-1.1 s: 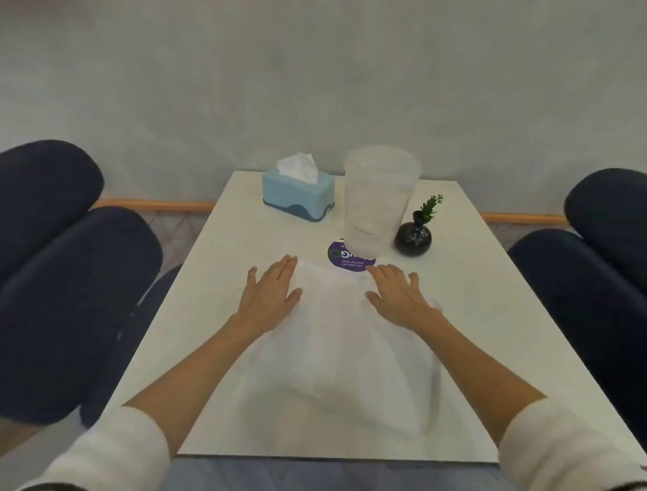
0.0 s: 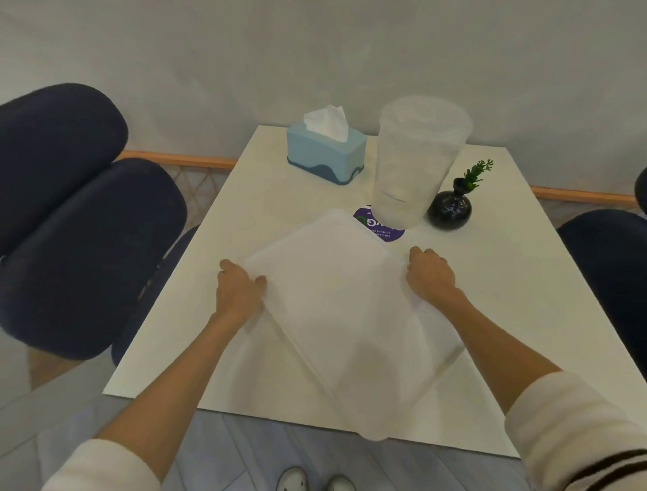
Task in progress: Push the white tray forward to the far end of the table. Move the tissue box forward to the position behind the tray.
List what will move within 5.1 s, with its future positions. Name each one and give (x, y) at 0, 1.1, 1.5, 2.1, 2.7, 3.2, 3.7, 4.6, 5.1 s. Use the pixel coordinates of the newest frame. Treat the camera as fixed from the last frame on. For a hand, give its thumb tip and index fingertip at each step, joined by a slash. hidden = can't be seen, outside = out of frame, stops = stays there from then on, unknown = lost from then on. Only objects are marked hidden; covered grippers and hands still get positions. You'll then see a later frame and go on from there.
white plastic tray: (354, 314) (289, 258) (305, 271) (306, 267) (306, 270) (295, 288) stops
blue tissue box: (326, 152) (326, 152) (326, 152) (326, 152) (326, 152) (326, 152) (321, 147) (286, 128) (284, 127)
left hand: (263, 277)/(236, 272) (206, 200)/(213, 196) (214, 205)/(215, 209) (213, 207)/(208, 205) (218, 178)/(216, 176) (276, 110)/(273, 110) (283, 124)/(286, 137) (257, 115)/(257, 121) (256, 114)/(256, 121)
right hand: (415, 265)/(415, 257) (326, 238)/(331, 239) (319, 244)/(323, 245) (314, 236)/(322, 237) (319, 214)/(330, 217) (340, 144)/(353, 148) (341, 145)/(348, 147) (309, 117)/(321, 112) (308, 117)/(320, 113)

